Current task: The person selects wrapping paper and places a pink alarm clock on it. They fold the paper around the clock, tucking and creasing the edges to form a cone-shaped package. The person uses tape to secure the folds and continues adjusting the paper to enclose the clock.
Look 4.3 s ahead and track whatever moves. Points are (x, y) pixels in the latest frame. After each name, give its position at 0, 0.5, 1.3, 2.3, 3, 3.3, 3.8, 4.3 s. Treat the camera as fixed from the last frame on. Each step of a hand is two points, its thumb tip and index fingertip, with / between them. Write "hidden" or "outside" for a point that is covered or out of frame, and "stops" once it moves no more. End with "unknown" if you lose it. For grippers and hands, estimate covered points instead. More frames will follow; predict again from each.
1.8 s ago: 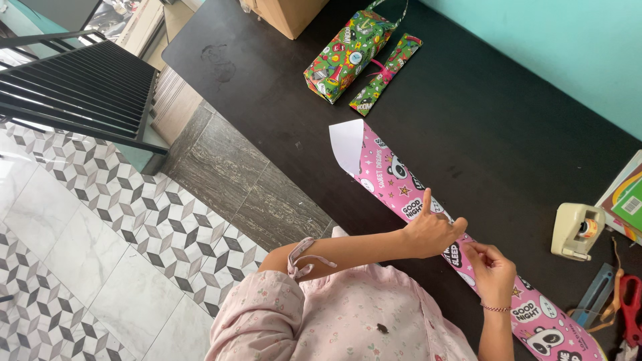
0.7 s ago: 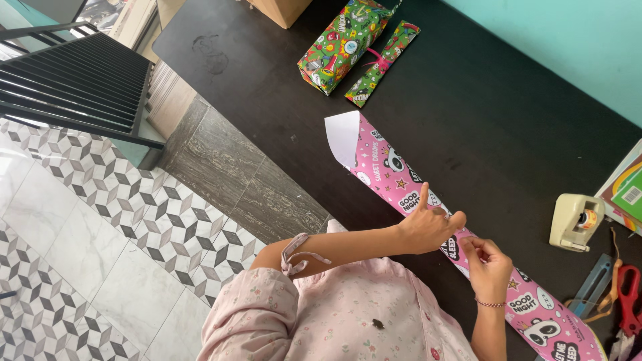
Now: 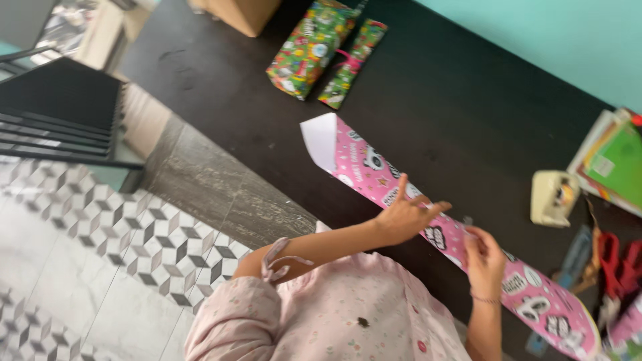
pink panda-print wrapping paper package: (441, 229) (424, 225) (431, 227) stops
left hand: (427, 220)/(448, 200) (416, 209)/(434, 198) (417, 215)/(435, 205) (419, 222)/(434, 208) (422, 220)/(430, 215) (422, 220)/(427, 217) (420, 220)/(424, 216) (417, 228)/(425, 215)
right hand: (468, 236)/(466, 229) (436, 239)/(425, 235) (424, 234)/(413, 236) (427, 234)/(412, 236) (428, 232)/(413, 240) (424, 236)/(416, 244) (422, 241)/(438, 217) (415, 243)/(435, 216)

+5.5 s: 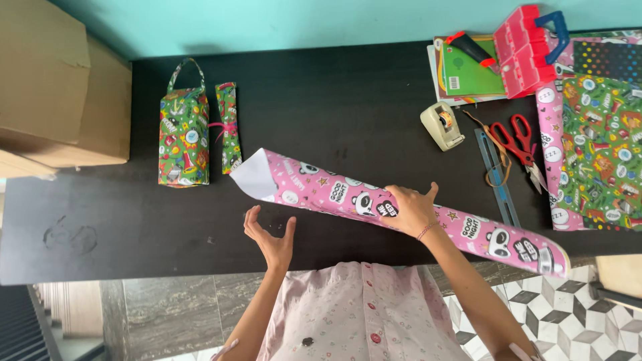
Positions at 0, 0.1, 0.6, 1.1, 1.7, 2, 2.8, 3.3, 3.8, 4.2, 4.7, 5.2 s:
pink panda-print wrapping paper package: (393, 210) (398, 211) (392, 222) (381, 217) (368, 228) (365, 231) stops
left hand: (294, 219)/(258, 207) (291, 213)/(257, 204) (348, 224)/(347, 213) (346, 234)/(343, 232) (323, 251)/(320, 239) (351, 233)/(347, 209) (341, 221)/(339, 209) (341, 217)/(334, 211) (295, 218)/(291, 211) (333, 221)/(330, 215) (311, 222)/(309, 214) (315, 221)/(313, 216)
right hand: (381, 220)/(387, 191) (385, 216)/(395, 188) (391, 210)/(385, 196) (386, 216)/(387, 191) (374, 235)/(372, 213) (357, 231)/(355, 209) (358, 217)/(355, 208) (355, 215)/(355, 210) (355, 216)/(354, 211) (341, 217)/(340, 215) (338, 216)/(338, 213) (323, 218)/(324, 216)

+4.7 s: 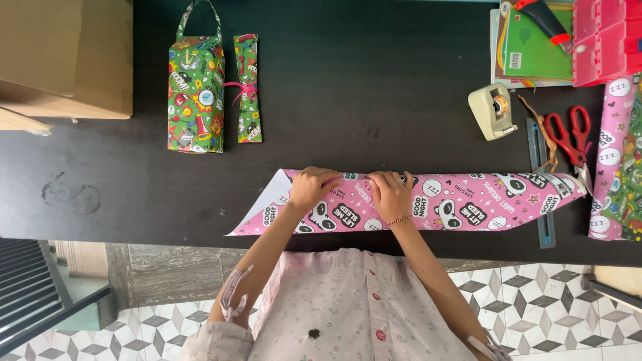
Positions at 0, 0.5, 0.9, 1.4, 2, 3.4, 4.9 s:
left hand: (341, 183)/(339, 174) (344, 182)/(342, 177) (314, 186)/(293, 161) (304, 190)/(304, 175) (304, 184)/(304, 170) (302, 183)/(297, 173) (424, 186)/(421, 179)
right hand: (370, 180)/(370, 177) (353, 180)/(355, 179) (348, 179)/(349, 176) (343, 182)/(346, 178) (331, 184)/(332, 177) (390, 181)/(391, 177) (422, 193)/(421, 181)

